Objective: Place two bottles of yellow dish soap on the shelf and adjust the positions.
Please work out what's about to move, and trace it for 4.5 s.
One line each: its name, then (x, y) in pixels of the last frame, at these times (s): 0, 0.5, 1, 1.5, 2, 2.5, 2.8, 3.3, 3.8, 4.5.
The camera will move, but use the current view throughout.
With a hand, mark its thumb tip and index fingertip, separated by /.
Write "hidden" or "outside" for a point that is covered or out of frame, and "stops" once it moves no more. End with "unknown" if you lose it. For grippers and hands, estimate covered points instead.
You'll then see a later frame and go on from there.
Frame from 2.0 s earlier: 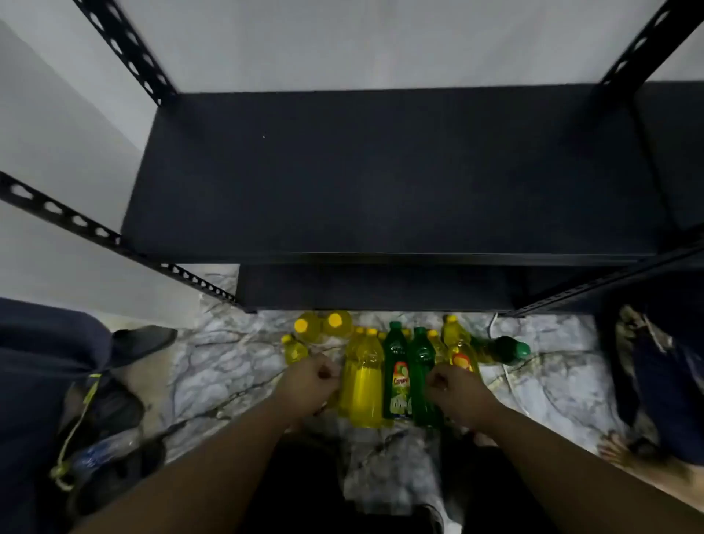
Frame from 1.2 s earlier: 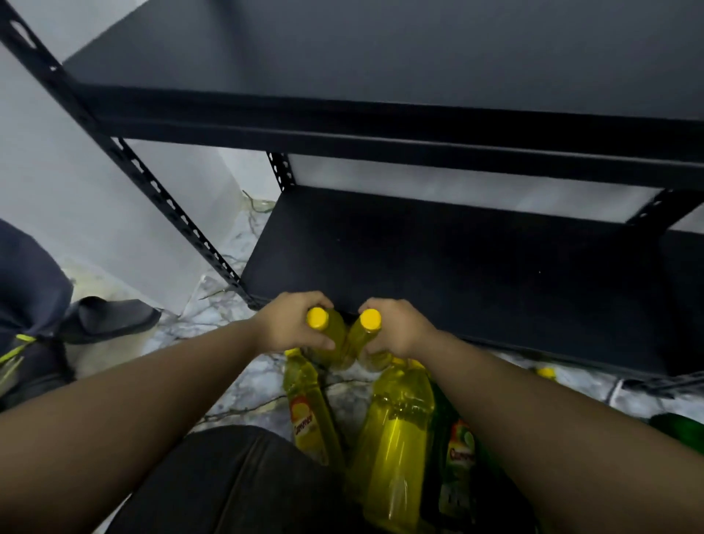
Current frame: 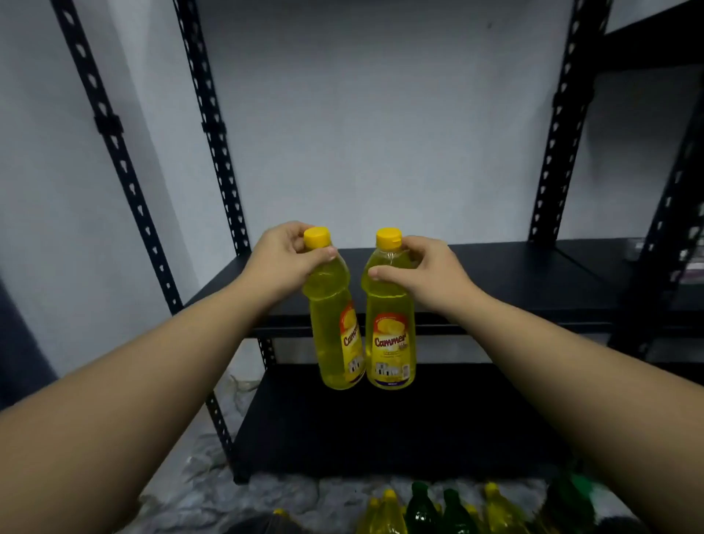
yellow dish soap bottle: (333, 314) (372, 236) (378, 240) stops
yellow dish soap bottle: (389, 314) (424, 236) (423, 229) (422, 232) (423, 231) (448, 230) (510, 230) (547, 225) (523, 207) (520, 202)
left hand: (333, 253)/(326, 241) (380, 168)/(372, 160) (382, 177)/(370, 168) (402, 257)/(362, 235) (383, 276)/(368, 263) (399, 291)/(386, 280) (453, 302)/(442, 293) (476, 291)/(463, 276) stops
right hand: (371, 269)/(378, 256) (407, 186)/(414, 178) (406, 184)/(414, 178) (405, 266)/(428, 237) (410, 286)/(431, 260) (431, 281)/(457, 260) (487, 282)/(515, 262) (522, 278)/(552, 267) (505, 251)/(531, 245) (504, 263)/(528, 249)

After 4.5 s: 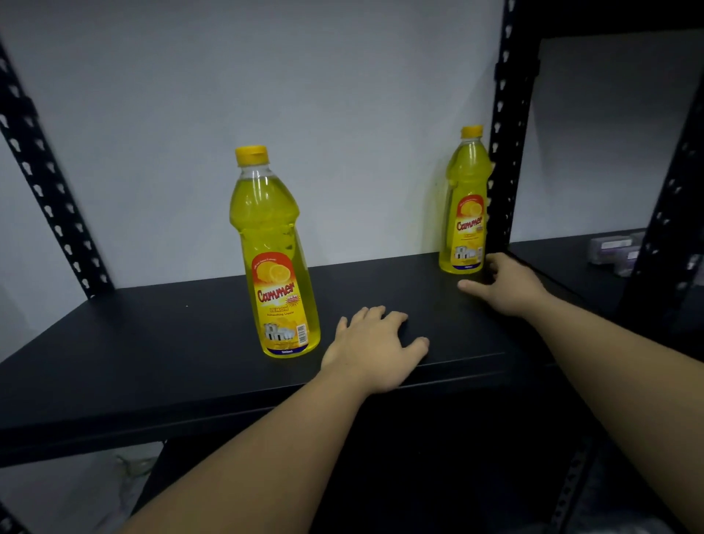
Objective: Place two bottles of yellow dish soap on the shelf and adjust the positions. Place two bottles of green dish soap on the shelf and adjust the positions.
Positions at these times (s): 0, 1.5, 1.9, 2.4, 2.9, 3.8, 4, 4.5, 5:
yellow dish soap bottle: (275, 259) (337, 249) (431, 232) (486, 215) stops
left hand: (425, 333)/(404, 310) (350, 315)/(321, 282) (435, 306)/(407, 268) (490, 279)/(456, 249) (487, 276)/(452, 252) (520, 487)/(496, 418) outside/(495, 499) outside outside
right hand: (457, 283)/(483, 260) (465, 357)/(489, 319) (494, 352)/(507, 322) (523, 352)/(524, 320) (520, 350)/(526, 314) (543, 473)/(555, 416) outside/(570, 479) outside outside

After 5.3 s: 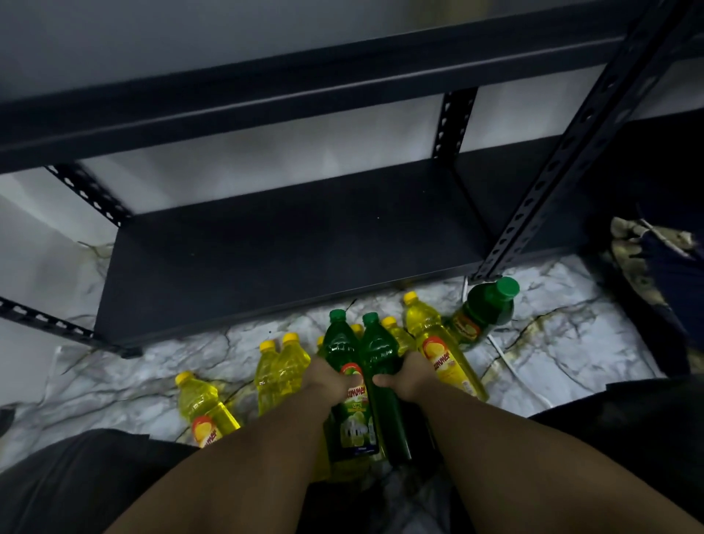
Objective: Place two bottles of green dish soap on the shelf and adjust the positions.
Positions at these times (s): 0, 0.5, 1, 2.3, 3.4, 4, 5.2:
green dish soap bottle: (349, 388) (335, 373) (140, 342) hidden outside outside outside
green dish soap bottle: (386, 388) (383, 365) (366, 245) outside outside outside outside
left hand: (365, 378)/(331, 366) (358, 350)/(323, 332) (311, 241)/(255, 186) outside outside outside outside
right hand: (371, 377)/(398, 369) (366, 357)/(382, 331) (346, 226)/(389, 159) outside outside outside outside

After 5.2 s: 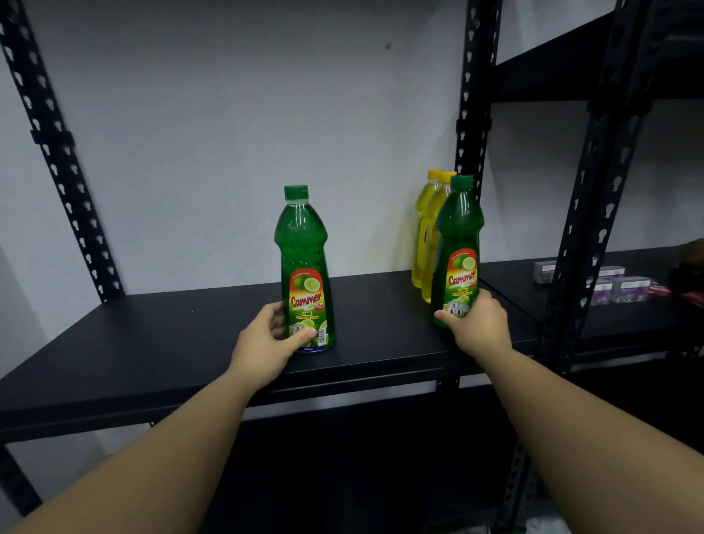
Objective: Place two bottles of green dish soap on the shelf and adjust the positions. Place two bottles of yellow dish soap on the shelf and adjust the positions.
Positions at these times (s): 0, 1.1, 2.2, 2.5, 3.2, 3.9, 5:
green dish soap bottle: (305, 273) (344, 266) (398, 232) (403, 234) (396, 224) stops
left hand: (315, 330)/(289, 301) (352, 330)/(326, 299) (402, 279)/(377, 259) (409, 293)/(377, 270) (465, 453)/(449, 410) outside outside
right hand: (436, 312)/(472, 300) (432, 349)/(447, 336) (437, 348)/(445, 336) (439, 356)/(447, 333) (477, 474)/(496, 436) outside outside

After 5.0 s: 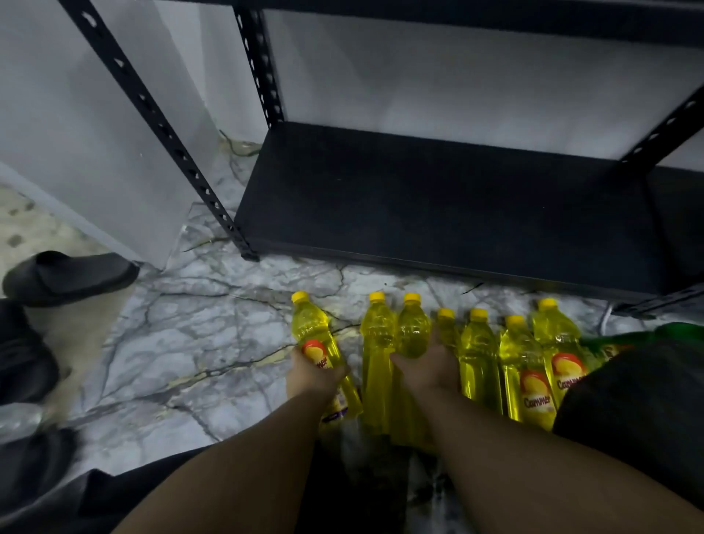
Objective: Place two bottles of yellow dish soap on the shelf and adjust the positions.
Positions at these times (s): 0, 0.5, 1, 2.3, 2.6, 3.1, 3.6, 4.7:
yellow dish soap bottle: (323, 358) (342, 330) (593, 288) hidden hidden outside outside outside
yellow dish soap bottle: (412, 363) (469, 356) outside hidden hidden hidden hidden hidden
left hand: (349, 367)/(312, 353) (370, 346)/(317, 308) (576, 332)/(503, 224) unknown
right hand: (392, 351)/(440, 322) (409, 317)/(460, 272) (629, 282)/outside unknown

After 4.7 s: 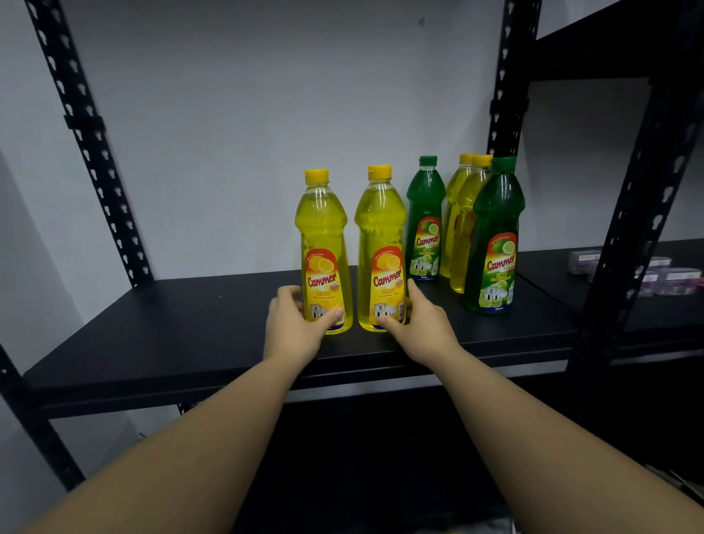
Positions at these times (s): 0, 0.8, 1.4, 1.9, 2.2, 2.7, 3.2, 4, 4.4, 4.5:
yellow dish soap bottle: (324, 254) (322, 251) (322, 251) (322, 251) (322, 251) (325, 251) (391, 247) (455, 240) stops
yellow dish soap bottle: (383, 252) (416, 248) (450, 233) (452, 230) (464, 228) (464, 228) (464, 228) (464, 228) hidden hidden
left hand: (341, 308)/(304, 291) (400, 304)/(375, 284) (436, 282)/(411, 268) (437, 285)/(411, 267) (414, 317)/(401, 299) (338, 312)/(301, 285) (404, 309)/(372, 277) (458, 299)/(426, 270) (452, 327)/(430, 295) (448, 344)/(430, 309)
right hand: (378, 315)/(410, 276) (458, 342)/(472, 326) (459, 341)/(471, 324) (460, 341)/(469, 324) (462, 343)/(470, 328) (459, 345)/(471, 329) (458, 344)/(470, 329) (460, 339)/(472, 322) (475, 351)/(485, 336) (472, 362)/(481, 345)

